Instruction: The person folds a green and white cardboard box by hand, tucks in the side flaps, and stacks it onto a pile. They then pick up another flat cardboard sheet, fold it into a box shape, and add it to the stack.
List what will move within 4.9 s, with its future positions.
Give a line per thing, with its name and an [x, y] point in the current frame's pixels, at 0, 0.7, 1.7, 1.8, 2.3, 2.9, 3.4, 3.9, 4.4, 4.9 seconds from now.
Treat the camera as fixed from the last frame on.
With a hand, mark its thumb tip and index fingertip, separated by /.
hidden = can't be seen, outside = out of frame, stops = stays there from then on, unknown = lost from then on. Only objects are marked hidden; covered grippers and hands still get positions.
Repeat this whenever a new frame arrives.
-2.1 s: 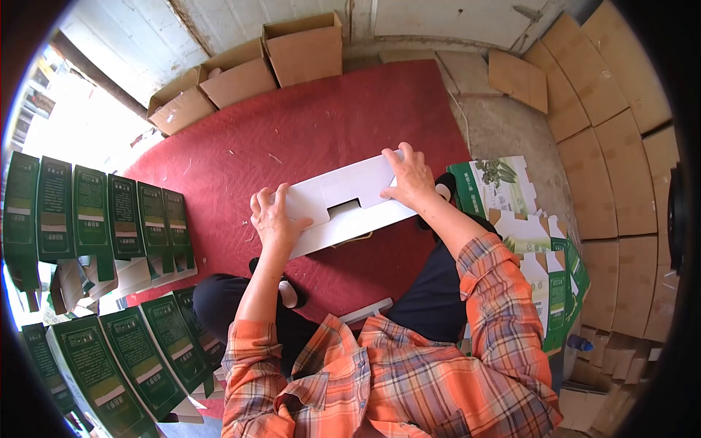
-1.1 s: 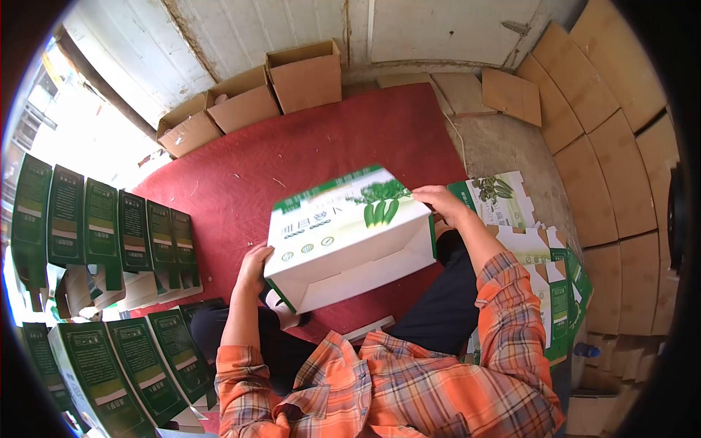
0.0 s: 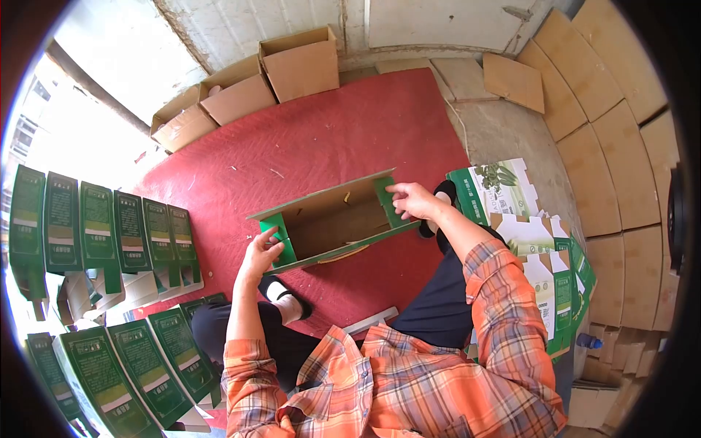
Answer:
green and white cardboard box: [332, 222] [335, 220] [333, 222] [334, 220] [333, 223] [332, 224] [329, 222] [230, 150] hidden hidden
left hand: [281, 241]/[274, 224] [297, 253]/[279, 229] [315, 261]/[307, 222] [315, 260]/[309, 222] [315, 259]/[309, 223] [315, 261]/[310, 220] [313, 253]/[306, 222] [235, 224]/[202, 200] unknown
right hand: [393, 202]/[386, 185] [376, 195]/[385, 186] [376, 237]/[360, 206] [375, 234]/[360, 205] [376, 229]/[361, 212] [374, 242]/[355, 203] [371, 242]/[350, 202] [435, 139]/[436, 125] [404, 158]/[401, 145] [400, 173]/[396, 161]

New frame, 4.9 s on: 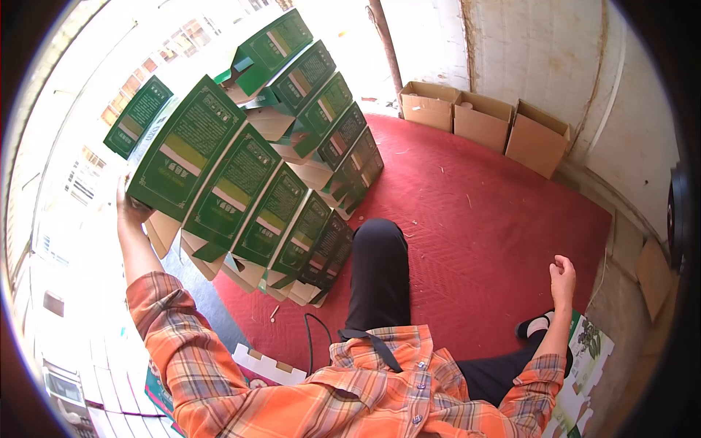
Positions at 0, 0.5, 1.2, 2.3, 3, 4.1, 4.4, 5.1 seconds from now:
green and white cardboard box: [186, 148] [181, 148] [244, 132] [177, 150] [194, 142] [209, 136] stops
stack of green cardboard boxes: [268, 214] [268, 214] [268, 214] [267, 221] [279, 200] [379, 186] stops
left hand: [126, 171]/[144, 166] [118, 174]/[129, 181] [398, 166]/[407, 155] [354, 257]/[346, 247] [342, 249]/[337, 242] [354, 259]/[349, 253] [389, 240]/[393, 237] [472, 254]/[486, 241]
right hand: [554, 262]/[557, 253] [550, 264]/[555, 255] [599, 295]/[602, 289] [519, 274]/[522, 273] [447, 194]/[449, 193] [513, 318]/[517, 318] [523, 357]/[527, 356] [514, 410]/[540, 407]

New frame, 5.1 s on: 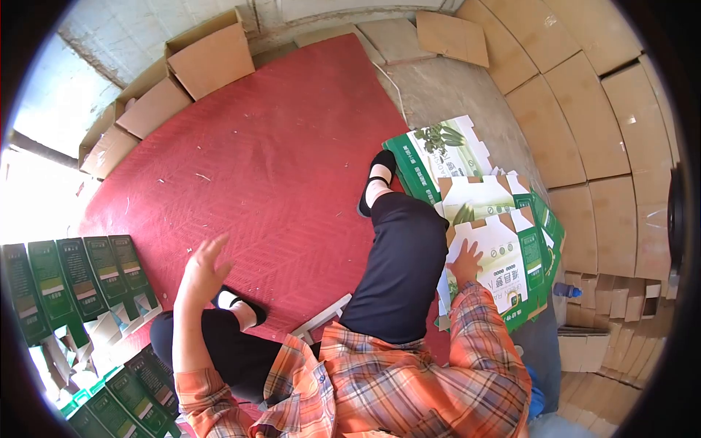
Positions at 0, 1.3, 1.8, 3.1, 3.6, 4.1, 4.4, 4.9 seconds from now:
green and white cardboard box: [491, 268] [431, 93] [53, 351] hidden [60, 371] [73, 345] [83, 334] [74, 321]
left hand: [228, 262]/[224, 234] [189, 239]/[177, 215] [119, 261]/[126, 244] [134, 269]/[110, 250] [167, 304]/[135, 253] [171, 255]/[152, 226] [183, 260]/[179, 224] [185, 256]/[183, 225]
right hand: [448, 263]/[467, 236] [535, 119]/[530, 99] [346, 134]/[340, 120] [319, 167]/[300, 126] [319, 140]/[309, 123] [311, 143]/[297, 111] [311, 148]/[284, 117] [309, 148]/[283, 116]

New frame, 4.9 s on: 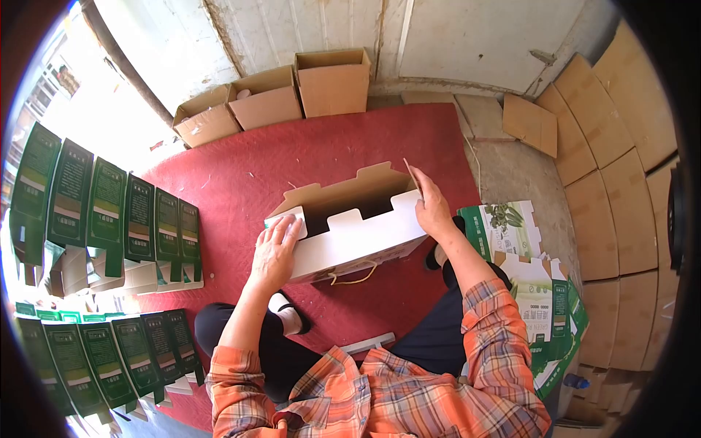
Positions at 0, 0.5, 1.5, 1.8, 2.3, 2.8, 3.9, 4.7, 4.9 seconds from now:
green and white cardboard box: [348, 227] [350, 224] [350, 237] [353, 239] [349, 245] [356, 278] [342, 247] stops
left hand: [288, 244]/[300, 218] [297, 248]/[301, 221] [284, 224]/[280, 209] [299, 242]/[289, 220] [313, 251]/[299, 221] [274, 250]/[282, 262] [277, 257]/[271, 245] [297, 256]/[288, 242] [298, 255]/[295, 241]
right hand: [424, 195]/[414, 164] [425, 197]/[412, 166] [412, 199]/[397, 179] [397, 217]/[396, 191] [386, 230]/[389, 196] [416, 211]/[417, 225] [411, 233]/[411, 225] [396, 225]/[396, 217] [397, 235]/[394, 221]

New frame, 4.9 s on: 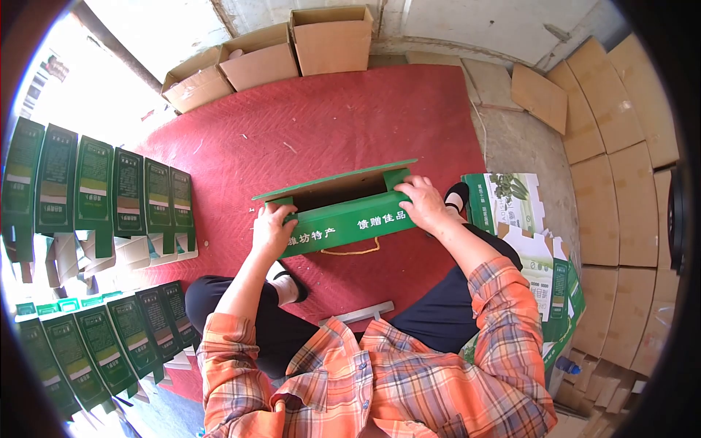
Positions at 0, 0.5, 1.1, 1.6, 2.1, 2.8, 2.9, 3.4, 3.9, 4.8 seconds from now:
green and white cardboard box: [342, 212] [342, 214] [340, 213] [337, 209] [318, 186] [139, 272] [151, 299] [211, 320] [204, 314] [193, 312]
left hand: [295, 221]/[292, 206] [308, 249]/[308, 210] [310, 247]/[310, 207] [311, 242]/[309, 210] [298, 221]/[292, 188] [191, 327]/[165, 323] [198, 347]/[180, 341] [229, 344]/[232, 336] [221, 338]/[226, 331] [199, 334]/[208, 328]
right hand: [402, 200]/[399, 186] [394, 234]/[386, 196] [391, 233]/[380, 195] [393, 231]/[378, 189] [406, 173]/[405, 143] [408, 172]/[404, 148] [407, 176]/[401, 153] [405, 196]/[401, 174] [422, 202]/[418, 184] [510, 202]/[513, 188]

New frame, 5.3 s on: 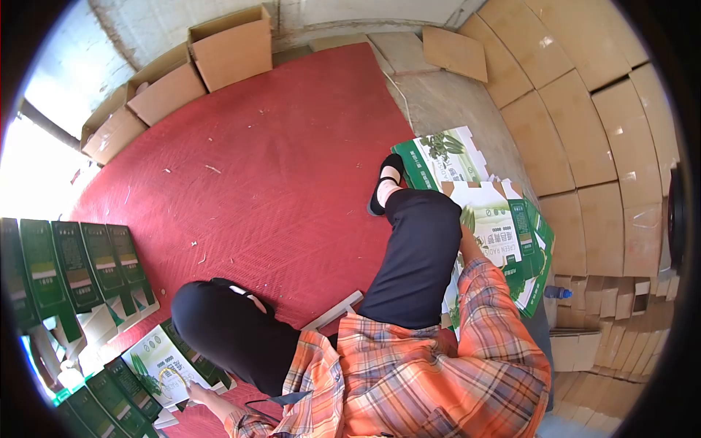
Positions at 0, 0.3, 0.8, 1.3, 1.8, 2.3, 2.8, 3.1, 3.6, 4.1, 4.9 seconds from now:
green and white cardboard box: [170, 365] [156, 373] stops
green and white cardboard box: [491, 235] [498, 222] [495, 210] [521, 208] [501, 111] [235, 169] [247, 208] [233, 213] [259, 215] [249, 206] [248, 199]
left hand: [187, 376]/[185, 377] [117, 331]/[109, 320] [233, 247]/[230, 228] [237, 233]/[233, 208] [221, 227]/[210, 196] [139, 229]/[130, 211] [182, 243]/[180, 240] [191, 272]/[185, 246] [174, 240]/[177, 227] [150, 235]/[149, 215] [196, 261]/[167, 229]
right hand: [445, 228]/[445, 223] [458, 256]/[467, 243] [460, 255]/[465, 236] [512, 225]/[512, 224] [564, 131]/[556, 111] [428, 115]/[416, 99] [358, 121]/[393, 90] [350, 129]/[391, 89] [366, 144]/[369, 94] [358, 140]/[340, 96] [360, 133]/[347, 90]

